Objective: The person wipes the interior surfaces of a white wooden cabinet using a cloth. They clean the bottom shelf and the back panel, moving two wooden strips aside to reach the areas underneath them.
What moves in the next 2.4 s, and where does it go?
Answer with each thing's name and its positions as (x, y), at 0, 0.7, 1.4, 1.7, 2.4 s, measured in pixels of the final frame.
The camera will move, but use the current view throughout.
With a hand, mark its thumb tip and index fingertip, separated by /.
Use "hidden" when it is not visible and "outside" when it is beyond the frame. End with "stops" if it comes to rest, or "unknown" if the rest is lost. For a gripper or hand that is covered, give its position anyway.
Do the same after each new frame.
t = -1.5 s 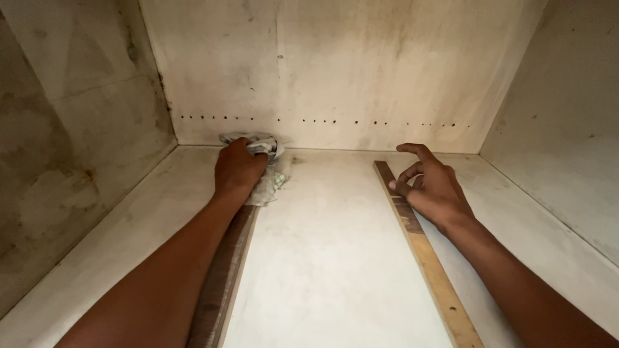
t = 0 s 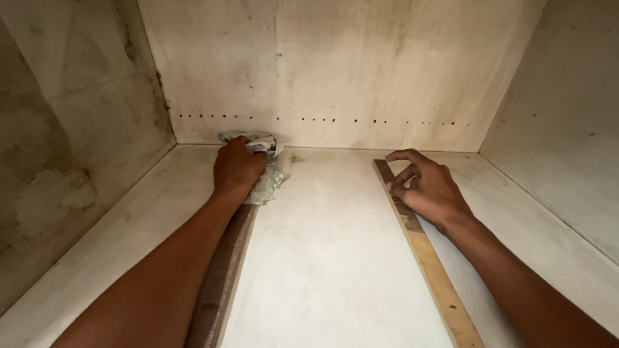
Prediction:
crumpled pale grey cloth: (265, 163) (265, 161) (241, 224) (237, 248) (416, 249)
left hand: (262, 155)/(252, 145) (264, 151)/(253, 145) (252, 241)/(239, 206) (249, 250)/(235, 228) (441, 297)/(409, 227)
right hand: (391, 191)/(388, 163) (391, 187)/(387, 162) (398, 197)/(398, 189) (444, 221)/(415, 212) (490, 190)/(454, 208)

